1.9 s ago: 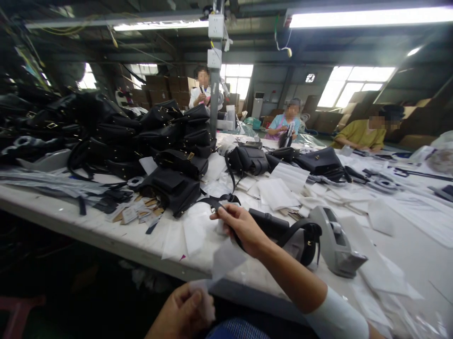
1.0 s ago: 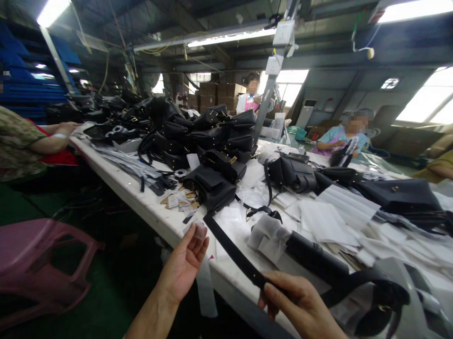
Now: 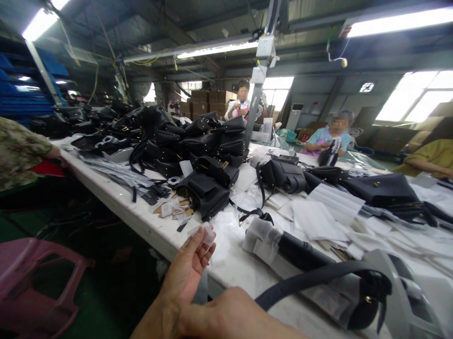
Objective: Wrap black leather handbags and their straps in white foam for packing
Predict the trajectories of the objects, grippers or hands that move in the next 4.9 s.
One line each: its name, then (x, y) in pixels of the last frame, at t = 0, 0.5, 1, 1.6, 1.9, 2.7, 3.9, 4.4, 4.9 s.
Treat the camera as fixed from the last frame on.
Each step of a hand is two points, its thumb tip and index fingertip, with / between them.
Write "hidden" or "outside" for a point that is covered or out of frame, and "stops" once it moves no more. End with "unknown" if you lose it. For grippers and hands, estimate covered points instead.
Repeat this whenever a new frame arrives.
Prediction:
black leather handbag with strap, partly foam-wrapped: (311, 273) (307, 266) (309, 266) (308, 266) (314, 268) (321, 279) (331, 275) (330, 275) (314, 268)
long white foam sleeve: (203, 259) (204, 244) (205, 265) (213, 272) (211, 267) (262, 127) (398, 237) (380, 225) (341, 226)
left hand: (202, 233)/(203, 228) (199, 227)/(198, 223) (202, 227)/(201, 222) (204, 228)/(204, 221) (223, 228)/(225, 226) (279, 167)/(268, 166) (447, 271)/(428, 264) (277, 195)/(294, 199) (248, 162)/(254, 159)
right hand: outside (255, 280)/(249, 272) (253, 279)/(249, 274) (250, 274)/(248, 282) (252, 256)/(245, 233) (294, 194)/(288, 160) (439, 249)/(383, 241) outside/(444, 266) (404, 246)/(393, 243)

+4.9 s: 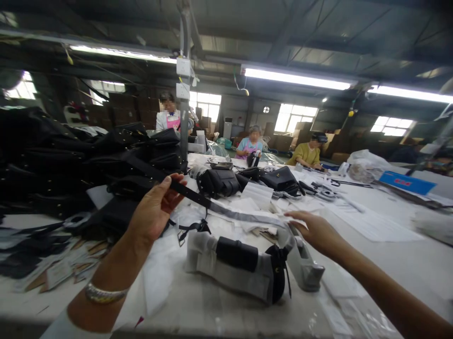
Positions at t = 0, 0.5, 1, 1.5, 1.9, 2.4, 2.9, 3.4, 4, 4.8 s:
black leather handbag with strap, partly foam-wrapped: (238, 265) (206, 265) (217, 262) (217, 262) (227, 269) (231, 268) (235, 267) (234, 267) (234, 267) (228, 269)
long white foam sleeve: (253, 218) (214, 244) (220, 245) (252, 259) (236, 274) (249, 247) stops
left hand: (170, 180)/(175, 177) (170, 210)/(176, 201) (170, 232)/(175, 222) (174, 215)/(182, 206) (207, 221)/(211, 209) (227, 223)/(227, 212) (230, 227)/(230, 215) (228, 228)/(230, 216) (228, 229)/(228, 216) (223, 223)/(223, 213)
right hand: (285, 218)/(281, 218) (185, 190)/(189, 203) (201, 195)/(205, 205) (227, 229)/(234, 243) (213, 204)/(210, 207) (220, 164)/(214, 174) (243, 200)/(239, 205) (259, 190)/(259, 194) (253, 199)/(255, 200) (229, 206)/(228, 207)

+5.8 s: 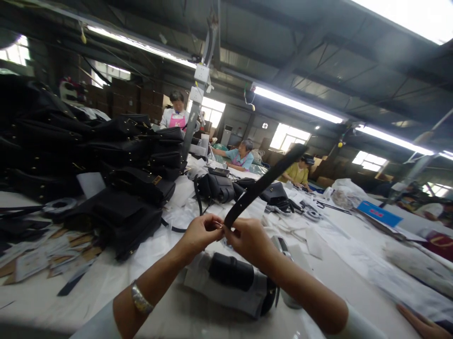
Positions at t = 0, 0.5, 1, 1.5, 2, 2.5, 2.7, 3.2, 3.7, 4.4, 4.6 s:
black leather handbag with strap, partly foam-wrapped: (231, 281) (243, 286) (256, 284) (239, 281) (238, 280) (233, 282) (232, 282) (229, 284) (224, 284) (211, 267) (215, 262)
left hand: (231, 231)/(226, 225) (230, 232)/(227, 224) (215, 231)/(211, 219) (219, 236)/(216, 223) (218, 237)/(220, 223) (166, 240)/(172, 231) (127, 255)/(129, 243) (156, 262)/(167, 261) (183, 243)/(185, 233) (174, 225)/(184, 223) (195, 239)/(200, 238)
right hand: (227, 227)/(225, 235) (244, 180)/(237, 172) (294, 150)/(275, 157) (233, 229)/(244, 243) (215, 243)/(215, 214) (221, 240)/(217, 230) (222, 239)/(216, 231) (224, 246)/(219, 236) (214, 240)/(209, 222) (198, 222)/(206, 234) (216, 208)/(220, 218)

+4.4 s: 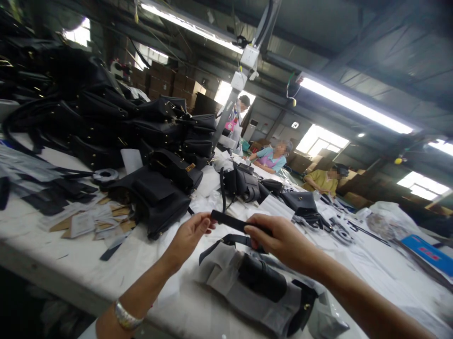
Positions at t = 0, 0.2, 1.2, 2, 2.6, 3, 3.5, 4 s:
black leather handbag with strap, partly foam-wrapped: (256, 285) (258, 279) (268, 296) (271, 286) (269, 285) (270, 288) (266, 293) (267, 295)
left hand: (213, 223)/(220, 220) (231, 242)/(235, 242) (249, 251)/(252, 240) (245, 243)/(241, 232) (248, 248)/(247, 236) (247, 251)/(243, 238) (248, 255)/(245, 242) (246, 261)/(244, 248)
right hand: (245, 229)/(251, 244) (267, 217)/(266, 228) (262, 258)/(258, 248) (271, 245)/(261, 240) (258, 248)/(250, 238) (258, 252)/(250, 247) (255, 256)/(249, 247) (254, 261)/(247, 252)

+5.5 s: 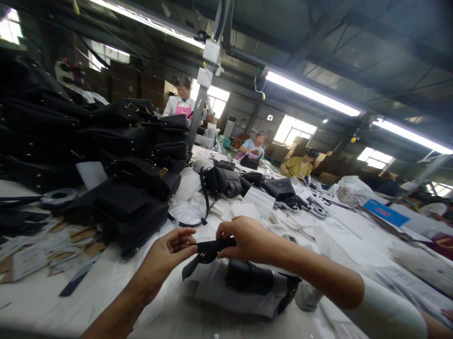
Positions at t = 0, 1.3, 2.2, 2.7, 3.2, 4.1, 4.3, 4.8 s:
black leather handbag with strap, partly foam-wrapped: (244, 282) (247, 301) (234, 309) (236, 309) (233, 314) (232, 311) (233, 311) (248, 308)
left hand: (197, 246)/(194, 233) (200, 292)/(201, 279) (212, 280)/(218, 273) (218, 282)/(219, 279) (214, 285)/(216, 275) (213, 286)/(210, 282) (214, 287)/(211, 283) (217, 287)/(220, 273)
right hand: (222, 258)/(218, 242) (259, 232)/(237, 219) (219, 291)/(221, 274) (219, 294)/(224, 273) (218, 290)/(220, 275) stops

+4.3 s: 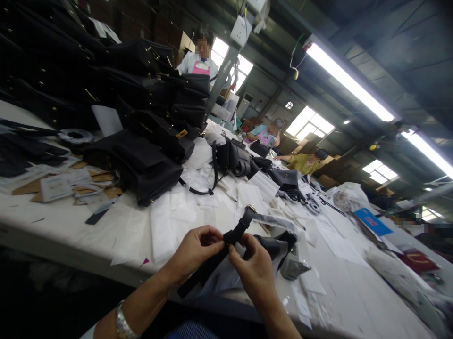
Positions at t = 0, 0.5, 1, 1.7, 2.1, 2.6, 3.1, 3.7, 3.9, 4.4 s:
black leather handbag with strap, partly foam-wrapped: (242, 264) (254, 264) (262, 267) (269, 261) (295, 270) (295, 277) (292, 281) (295, 286) (298, 286) (292, 287)
long white foam sleeve: (275, 221) (275, 221) (275, 221) (273, 235) (295, 221) (305, 229) (303, 230) (300, 235) (299, 230) (286, 226)
left hand: (227, 243)/(223, 240) (230, 244)/(230, 235) (257, 279)/(242, 227) (286, 228)/(263, 234) (289, 220)/(275, 213) (290, 228)/(272, 208) (292, 234)/(273, 210) (291, 240)/(275, 217) (287, 235)/(277, 227) (255, 224)/(256, 221)
right hand: (232, 245)/(231, 236) (234, 246)/(233, 236) (272, 262)/(275, 246) (291, 242)/(288, 231) (335, 248)/(333, 240) (316, 224)/(287, 213) (308, 237)/(283, 217) (306, 247)/(285, 222) (299, 249)/(284, 224) (294, 253)/(275, 229)

